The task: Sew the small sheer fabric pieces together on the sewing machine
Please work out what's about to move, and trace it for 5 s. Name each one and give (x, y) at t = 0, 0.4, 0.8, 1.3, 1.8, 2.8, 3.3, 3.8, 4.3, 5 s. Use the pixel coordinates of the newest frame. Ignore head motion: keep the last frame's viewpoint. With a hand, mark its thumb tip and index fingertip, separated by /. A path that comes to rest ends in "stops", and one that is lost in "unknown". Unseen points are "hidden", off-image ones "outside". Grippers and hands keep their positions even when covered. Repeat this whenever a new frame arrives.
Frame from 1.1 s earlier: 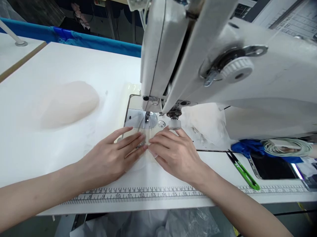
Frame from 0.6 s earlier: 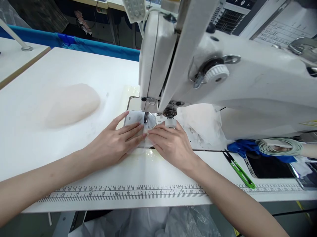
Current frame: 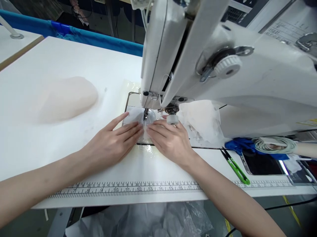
sheer pale pink fabric piece: (145, 130) (145, 126) (145, 123) (145, 121) (143, 122) (146, 127) stops
left hand: (135, 138)/(146, 131) (134, 137)/(145, 130) (135, 131)/(146, 126) (136, 129)/(146, 123) (137, 133)/(132, 128) (142, 138)/(147, 123) (143, 141)/(147, 123) (144, 146)/(147, 122) (137, 137)/(146, 130) (136, 134)/(147, 128)
right hand: (152, 130)/(149, 131) (153, 130)/(149, 131) (153, 127)/(150, 126) (152, 124)/(150, 124) (161, 127)/(148, 127) (150, 131)/(150, 123) (151, 129)/(150, 123) (148, 136)/(149, 130) (153, 137)/(147, 142) (150, 136)/(148, 139)

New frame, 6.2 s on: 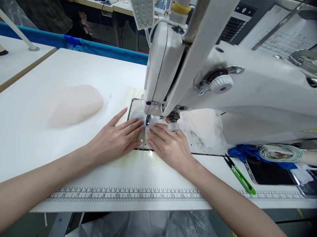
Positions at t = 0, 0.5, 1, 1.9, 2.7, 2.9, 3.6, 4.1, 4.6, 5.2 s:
sheer pale pink fabric piece: (146, 128) (146, 125) (146, 122) (135, 146) (140, 146) (138, 147) (138, 147) (137, 148) (137, 148) (136, 152)
left hand: (141, 141)/(146, 128) (143, 138)/(147, 124) (141, 131)/(143, 116) (139, 127)/(133, 134) (141, 144)/(140, 144) (144, 144)/(139, 145) (141, 140)/(144, 141) (140, 141)/(143, 142) (141, 140)/(141, 142) (134, 142)/(141, 145)
right hand: (150, 138)/(148, 133) (150, 134)/(150, 128) (155, 133)/(156, 131) (140, 151)/(142, 155) (146, 143)/(147, 138) (146, 143)/(147, 141) (149, 140)/(147, 142) (149, 140)/(146, 142) (149, 142)/(144, 143) (150, 148)/(148, 150)

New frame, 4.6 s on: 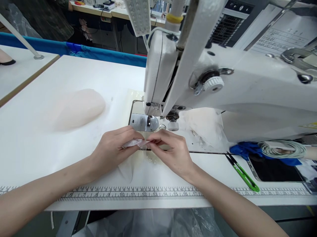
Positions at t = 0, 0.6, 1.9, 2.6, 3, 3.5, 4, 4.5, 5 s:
sheer pale pink fabric piece: (139, 147) (138, 152) (138, 157) (149, 144) (149, 140) (149, 137) (150, 136) (150, 136) (146, 137)
left hand: (142, 140)/(142, 142) (136, 142)/(143, 145) (139, 147)/(146, 152) (142, 145)/(150, 143) (144, 144)/(152, 137) (144, 139)/(151, 133) (144, 139)/(151, 133) (145, 137)/(151, 130) (132, 142)/(137, 144)
right hand: (150, 142)/(146, 143) (151, 147)/(149, 149) (151, 153)/(150, 159) (151, 134)/(152, 139) (160, 135)/(150, 132) (159, 135)/(153, 131) (160, 135)/(155, 134) (160, 133)/(154, 128) (158, 135)/(152, 140)

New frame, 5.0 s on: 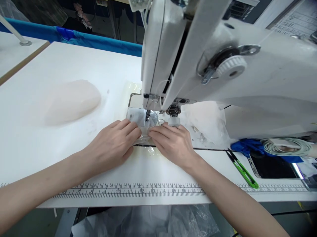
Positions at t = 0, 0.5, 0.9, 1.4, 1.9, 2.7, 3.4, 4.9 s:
sheer pale pink fabric piece: (144, 132) (145, 125) (148, 129) (147, 128) (147, 127) (146, 124) (146, 123) (149, 122)
left hand: (129, 138)/(135, 140) (143, 127)/(144, 130) (141, 138)/(150, 133) (139, 133)/(150, 129) (135, 132)/(149, 128) (136, 129)/(149, 125) (142, 135)/(147, 121) (132, 128)/(148, 125)
right hand: (157, 131)/(151, 136) (153, 125)/(152, 129) (154, 134)/(151, 138) (155, 132)/(151, 135) (151, 133)/(150, 129) (151, 131)/(151, 126) (150, 130)/(150, 123) (150, 131)/(154, 130)

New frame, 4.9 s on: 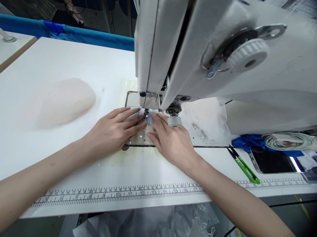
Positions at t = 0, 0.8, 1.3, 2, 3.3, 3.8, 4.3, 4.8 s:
sheer pale pink fabric piece: (148, 122) (147, 120) (146, 121) (145, 121) (143, 119) (133, 157) (122, 155) (135, 178)
left hand: (130, 128)/(147, 125) (130, 130)/(148, 125) (130, 132)/(148, 128) (132, 129)/(145, 125) (139, 129)/(144, 117) (128, 138)/(119, 146) (117, 132)/(111, 140) (125, 192)/(140, 186)
right hand: (149, 131)/(153, 129) (150, 131)/(152, 124) (150, 137)/(147, 132) (148, 137)/(148, 130) (151, 132)/(145, 130) (147, 169)/(142, 145) (143, 156)/(137, 156) (146, 143)/(132, 150)

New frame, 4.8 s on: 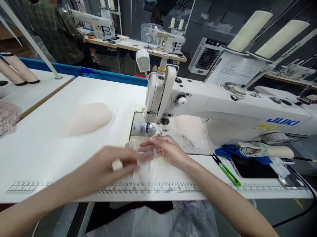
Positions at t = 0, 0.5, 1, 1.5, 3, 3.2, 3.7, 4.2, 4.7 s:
sheer pale pink fabric piece: (144, 159) (111, 151) (88, 115) (90, 117) hidden hidden hidden hidden hidden
sheer pale pink fabric piece: hidden hidden hidden hidden (190, 129) (192, 134) (161, 168) (141, 155) (145, 155)
left hand: (138, 165)/(146, 165) (103, 143)/(100, 151) (83, 94)/(88, 96) (78, 105)/(82, 102) (144, 158)/(158, 153) (185, 151)/(189, 136) (158, 178)/(148, 168) (141, 143)/(141, 151) (149, 135)/(144, 143)
right hand: (151, 137)/(141, 145) (134, 147)/(126, 141) (104, 114)/(106, 101) (108, 116)/(106, 102) (200, 124)/(196, 123) (196, 135)/(191, 135) (151, 153)/(173, 160) (143, 139)/(149, 155) (144, 151)/(148, 152)

